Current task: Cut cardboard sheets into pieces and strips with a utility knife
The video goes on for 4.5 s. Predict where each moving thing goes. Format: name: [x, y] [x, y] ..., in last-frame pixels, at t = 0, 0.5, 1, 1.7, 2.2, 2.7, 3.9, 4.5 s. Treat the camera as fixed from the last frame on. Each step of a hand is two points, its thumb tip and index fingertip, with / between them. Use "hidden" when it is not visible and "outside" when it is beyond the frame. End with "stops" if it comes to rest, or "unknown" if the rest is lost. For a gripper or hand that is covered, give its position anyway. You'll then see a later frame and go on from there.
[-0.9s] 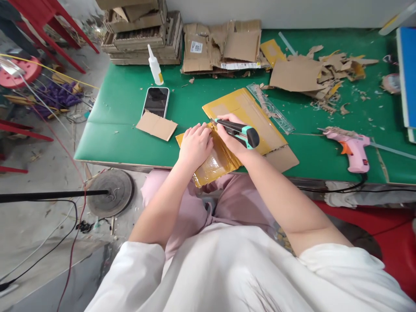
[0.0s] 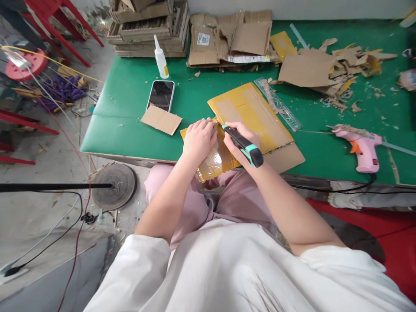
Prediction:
black and teal utility knife: [243, 145] [262, 173] [292, 197] [247, 118] [231, 125] [231, 126] [263, 109] [263, 119]
large cardboard sheet with yellow tape: [251, 120] [251, 121] [251, 124] [257, 119] [257, 119] [257, 120] [253, 119] [245, 113]
left hand: [216, 132]/[216, 125] [216, 132]/[215, 124] [215, 132]/[216, 124] [197, 151]/[185, 143] [209, 151]/[201, 142] [208, 156]/[202, 147] [207, 156]/[198, 149] [205, 155]/[196, 147]
right hand: [227, 134]/[225, 127] [240, 157]/[238, 147] [260, 176]/[255, 164] [230, 112]/[236, 94] [224, 122]/[220, 106] [223, 121]/[220, 106] [236, 111]/[243, 118] [236, 115]/[240, 123]

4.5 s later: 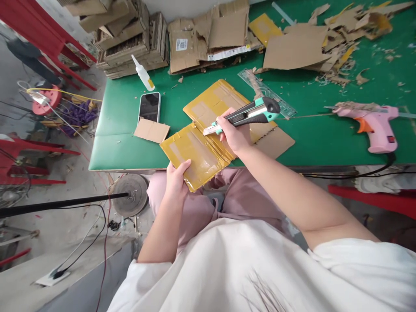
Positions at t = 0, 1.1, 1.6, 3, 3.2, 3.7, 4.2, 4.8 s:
black and teal utility knife: [243, 116] [244, 118] [245, 117] [250, 114] [251, 111] [245, 91] [227, 99] [219, 104]
right hand: [216, 116]/[223, 123] [215, 119]/[223, 127] [217, 120]/[222, 128] [218, 117]/[225, 124] [224, 107]/[227, 113] [219, 107]/[224, 113] [209, 118]/[218, 120] [208, 120]/[212, 123]

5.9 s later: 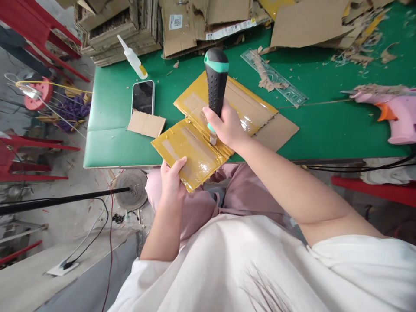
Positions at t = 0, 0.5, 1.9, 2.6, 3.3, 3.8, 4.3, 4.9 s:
black and teal utility knife: [216, 88] [221, 87] [229, 83] [230, 80] [218, 86] [228, 82] [221, 86] [223, 87]
right hand: [203, 108]/[208, 110] [207, 102]/[213, 110] [209, 98]/[212, 103] [209, 98]/[212, 100] [199, 108]/[205, 106] [203, 105]/[208, 102] [199, 112]/[206, 110] [206, 111]/[211, 114]

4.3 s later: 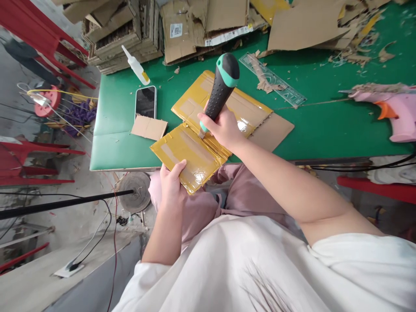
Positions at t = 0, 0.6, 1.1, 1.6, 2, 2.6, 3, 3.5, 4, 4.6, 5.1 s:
black and teal utility knife: [220, 90] [222, 91] [212, 104] [213, 105] [202, 114] [212, 105] [208, 108] [204, 111] [208, 105] [220, 91] [237, 86]
right hand: [199, 115]/[206, 113] [206, 114]/[211, 117] [207, 126]/[212, 127] [208, 128]/[213, 128] [203, 134]/[209, 135] [205, 126]/[210, 127] [204, 129]/[209, 127] [202, 131]/[208, 130] [201, 123]/[207, 126] [203, 108]/[209, 113] [218, 90]/[219, 97]

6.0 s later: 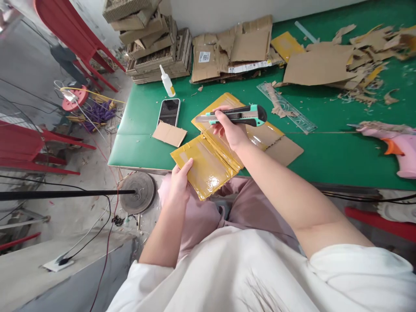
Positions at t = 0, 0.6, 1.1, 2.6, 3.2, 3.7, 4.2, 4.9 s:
black and teal utility knife: [234, 116] [231, 124] [232, 123] [239, 123] [268, 152] [301, 190] [267, 199] [282, 200]
small cardboard flap with yellow tape: [201, 166] [199, 166] [199, 166] [198, 166] [197, 164] [196, 163] [195, 163] [192, 162]
left hand: [193, 158]/[189, 156] [192, 160]/[188, 158] [192, 161]/[188, 159] [190, 161]/[186, 159] [188, 160]/[184, 157] [187, 159]/[184, 156] [186, 158]/[183, 155] [184, 158]/[181, 154]
right hand: [215, 108]/[215, 113] [209, 123]/[214, 127] [209, 125]/[215, 132] [215, 129]/[224, 137] [235, 150]/[237, 156] [259, 175]/[253, 172] [241, 184]/[237, 178] [249, 183]/[245, 174]

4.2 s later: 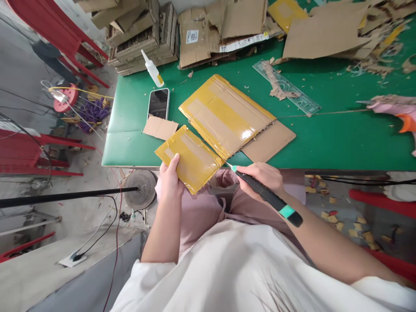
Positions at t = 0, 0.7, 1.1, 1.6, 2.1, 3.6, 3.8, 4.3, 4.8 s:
black and teal utility knife: [265, 192] [281, 193] [259, 191] [266, 192] [225, 132] [266, 133] [258, 123] outside hidden
large cardboard sheet with yellow tape: [227, 114] [227, 114] [227, 114] [227, 114] [223, 113] [230, 91] [230, 90] [299, 31] hidden
small cardboard flap with yellow tape: [188, 159] [186, 157] [186, 157] [186, 157] [185, 159] [193, 148] [176, 149] [201, 134] [213, 115]
left hand: [179, 154]/[176, 151] [176, 154]/[174, 150] [177, 153]/[174, 151] [175, 154]/[172, 150] [176, 157]/[173, 153] [183, 159]/[195, 149] [170, 161]/[173, 149] [186, 146]/[200, 132] [201, 134]/[218, 118]
right hand: [238, 177]/[233, 171] [246, 176]/[241, 167] [237, 174]/[229, 167] [241, 177]/[234, 169] [218, 124]/[211, 113] [248, 132]/[250, 110] [256, 118]/[246, 109] outside unknown

